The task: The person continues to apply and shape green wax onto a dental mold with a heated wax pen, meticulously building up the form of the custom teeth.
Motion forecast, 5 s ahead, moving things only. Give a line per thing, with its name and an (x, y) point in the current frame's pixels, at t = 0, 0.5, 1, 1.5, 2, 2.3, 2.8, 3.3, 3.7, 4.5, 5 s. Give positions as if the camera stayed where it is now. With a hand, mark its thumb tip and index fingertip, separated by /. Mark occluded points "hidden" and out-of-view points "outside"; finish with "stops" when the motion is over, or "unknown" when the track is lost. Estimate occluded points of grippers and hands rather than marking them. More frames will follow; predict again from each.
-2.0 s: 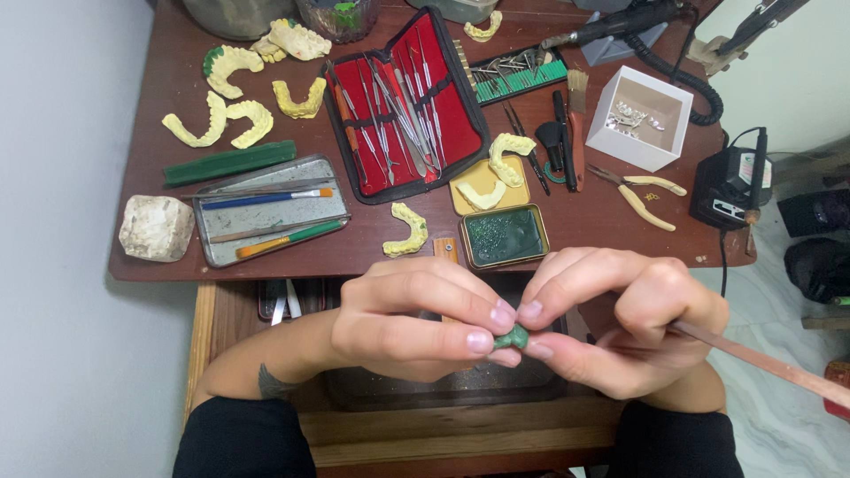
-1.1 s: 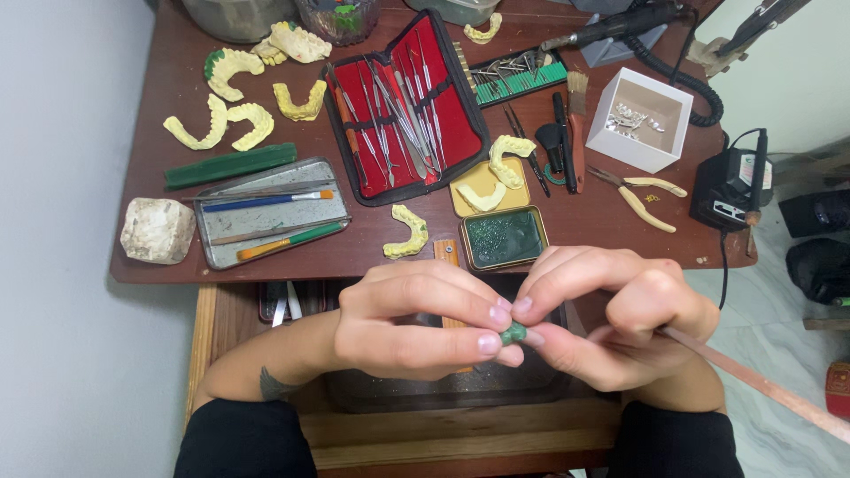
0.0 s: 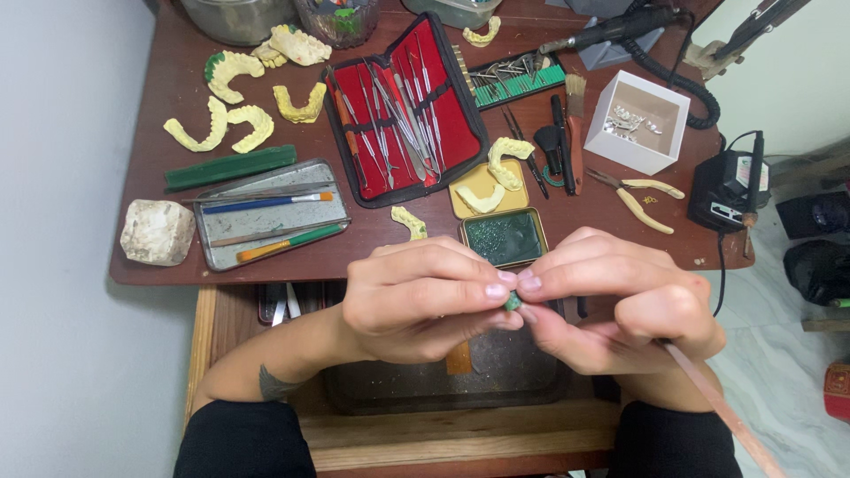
small green wax piece: (513, 301) (513, 286) (515, 279) (512, 288) (498, 298) (510, 323) (523, 340) (515, 332) (517, 319) (320, 202) (320, 204)
long metal file: (717, 405) (710, 407) (761, 399) (783, 310) (778, 297) (787, 359) (757, 221) (735, 183) (736, 186) (395, 170) (358, 116)
left hand: (516, 321)/(502, 295) (510, 309)/(500, 292) (511, 304)/(496, 282) (498, 310)/(490, 274) (497, 311)/(490, 286) (494, 333)/(501, 336) (502, 335)/(504, 336) (499, 347)/(497, 344) (504, 332)/(505, 328) (336, 218)/(246, 190) (332, 204)/(293, 197)
right hand: (520, 316)/(620, 322) (515, 298)/(620, 319) (519, 294)/(639, 313) (536, 297)/(643, 298) (546, 329)/(659, 304) (529, 345)/(634, 329) (540, 342)/(634, 288) (540, 340)/(623, 274) (532, 324)/(617, 271) (433, 182)/(434, 168) (400, 149)/(408, 137)

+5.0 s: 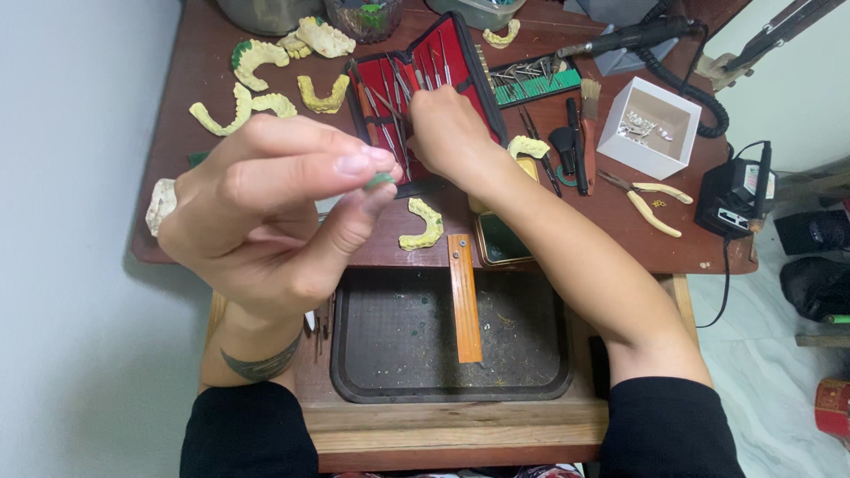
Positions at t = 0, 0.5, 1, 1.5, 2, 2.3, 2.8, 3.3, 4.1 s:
small green wax piece: (380, 179) (419, 187) (471, 215) (509, 264) (374, 214) (410, 206) (456, 219) (492, 231) (545, 309)
long metal file: (388, 108) (409, 126) stops
yellow dental mold with green spot: (429, 227) (427, 233) (504, 257) (586, 279) (402, 229) (413, 224) (434, 214) stops
yellow dental mold with writing: (525, 147) (525, 147) (525, 147) (525, 147) (525, 147) (525, 147) (521, 153) (556, 164) (566, 320)
left hand: (387, 182)/(360, 169) (418, 185)/(394, 166) (468, 225)/(464, 210) (501, 262)/(499, 265) (398, 206)/(359, 220) (426, 209)/(395, 199) (477, 228)/(445, 222) (503, 249)/(497, 228) (537, 321)/(542, 302)
right hand: (421, 144)/(429, 133) (449, 222)/(421, 232) (513, 252)/(493, 234) (547, 291)/(550, 275) (418, 236)/(427, 233) (412, 236)/(420, 227) (516, 182)/(535, 171) (562, 194)/(594, 174) (555, 336)/(615, 297)

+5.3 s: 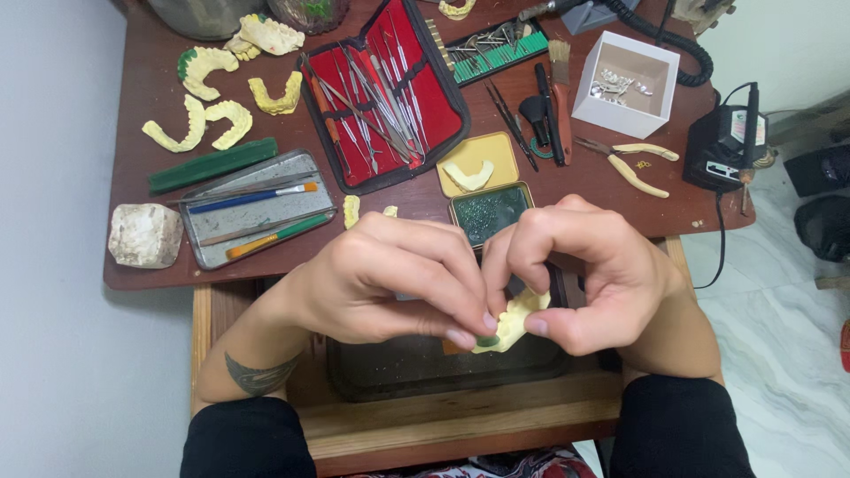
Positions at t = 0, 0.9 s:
right hand: (528, 325)/(548, 288) (506, 218)/(478, 228)

